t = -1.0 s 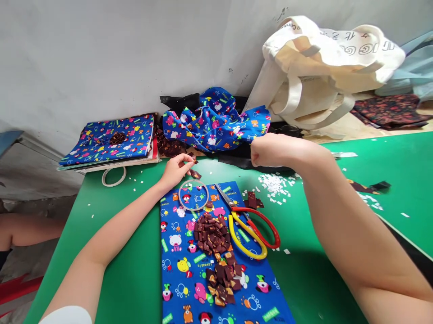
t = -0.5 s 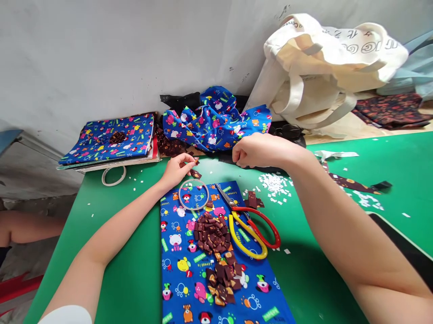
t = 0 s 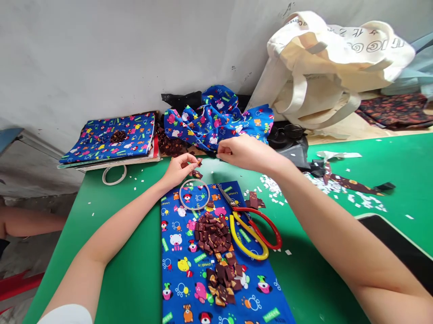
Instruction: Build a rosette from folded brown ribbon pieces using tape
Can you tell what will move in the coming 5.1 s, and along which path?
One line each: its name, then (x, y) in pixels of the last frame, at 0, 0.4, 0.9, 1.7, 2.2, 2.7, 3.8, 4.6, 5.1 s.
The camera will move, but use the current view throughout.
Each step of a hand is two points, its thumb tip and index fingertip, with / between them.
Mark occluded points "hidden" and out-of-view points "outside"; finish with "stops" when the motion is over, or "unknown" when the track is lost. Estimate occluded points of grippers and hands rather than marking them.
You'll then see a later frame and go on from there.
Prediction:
left hand: (201, 164)/(195, 166) (200, 162)/(193, 163) (202, 161)/(194, 164) (197, 157)/(190, 162) (197, 157)/(190, 162) (197, 159)/(191, 162) (197, 162)/(194, 168) stops
right hand: (222, 156)/(223, 160) (200, 156)/(199, 157) (197, 157)/(198, 161) (197, 158)/(197, 161) (196, 159)/(197, 162) (197, 160)/(197, 164) (199, 162)/(200, 168) stops

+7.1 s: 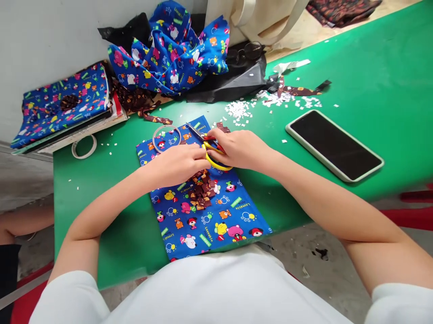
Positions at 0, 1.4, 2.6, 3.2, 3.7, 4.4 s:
red and yellow scissors: (210, 150) (218, 134) (217, 139) (216, 138) (216, 139) (213, 148)
thin white tape roll: (166, 139) (175, 137) (176, 137) (176, 138) (176, 139) hidden
small piece of white tape: hidden (185, 113) (186, 113) (187, 112) (187, 114) (179, 129)
left hand: (202, 166)/(203, 170) (187, 127)/(185, 120) (184, 134)/(186, 125) (184, 135)/(186, 124) (184, 129)/(185, 127) (175, 130)/(177, 133)
right hand: (209, 150)/(210, 139) (211, 144)/(213, 132) (213, 144)/(209, 134) (214, 141)/(212, 135) (214, 140)/(213, 136) (214, 149)/(210, 140)

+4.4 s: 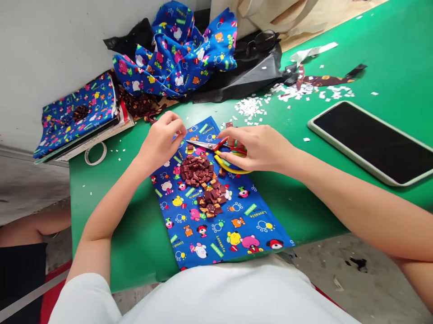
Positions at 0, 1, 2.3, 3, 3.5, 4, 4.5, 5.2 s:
red and yellow scissors: (222, 151) (225, 163) stops
small brown ribbon piece: hidden (225, 127) (211, 151) stops
small piece of white tape: (185, 132) (210, 145) (209, 146) hidden hidden hidden hidden hidden
left hand: (181, 133)/(184, 137) (212, 148)/(208, 147) (211, 148)/(205, 146) (209, 148)/(210, 152) (208, 152)/(210, 157) (205, 155)/(206, 160) (207, 150)/(208, 155) (212, 145)/(204, 149)
right hand: (223, 152)/(219, 142) (223, 123)/(231, 122) (214, 147)/(209, 151) (214, 147)/(215, 151) (213, 149)/(216, 156) stops

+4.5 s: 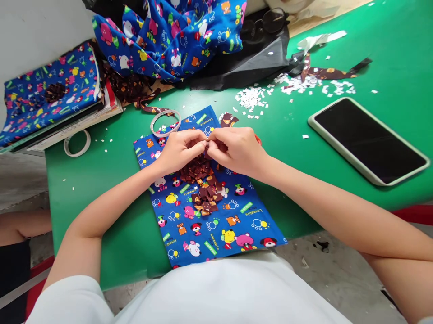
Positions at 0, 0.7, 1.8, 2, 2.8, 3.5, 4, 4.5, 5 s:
left hand: (204, 144)/(205, 149) (211, 139)/(201, 142) (208, 143)/(202, 150) (208, 143)/(203, 151) (206, 145)/(203, 152) (205, 146)/(202, 152) (208, 146)/(201, 153) (208, 140)/(201, 148) (214, 144)/(207, 152)
right hand: (212, 143)/(213, 150) (211, 142)/(212, 150) (212, 146)/(215, 152) (213, 147)/(217, 153) (213, 147)/(216, 153) (213, 147)/(217, 154) (211, 150)/(217, 156) (213, 143)/(217, 150) (212, 137)/(220, 144)

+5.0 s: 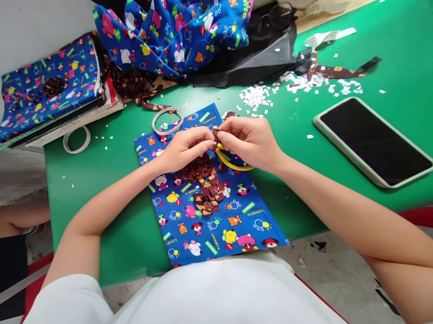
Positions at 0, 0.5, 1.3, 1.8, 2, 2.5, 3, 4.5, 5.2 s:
left hand: (218, 143)/(209, 150) (217, 139)/(208, 148) (205, 148)/(215, 145) (212, 150)/(215, 150) (218, 152)/(214, 151) (216, 140)/(212, 141) (220, 142)/(208, 143) (215, 143)/(207, 146) (220, 144)/(206, 147)
right hand: (215, 135)/(223, 143) (210, 143)/(220, 140) (254, 99)/(258, 98) (220, 130)/(220, 138) (218, 133)/(218, 140) (218, 135)/(218, 142) (217, 136)/(217, 144) (218, 141)/(216, 147) (217, 141)/(216, 148)

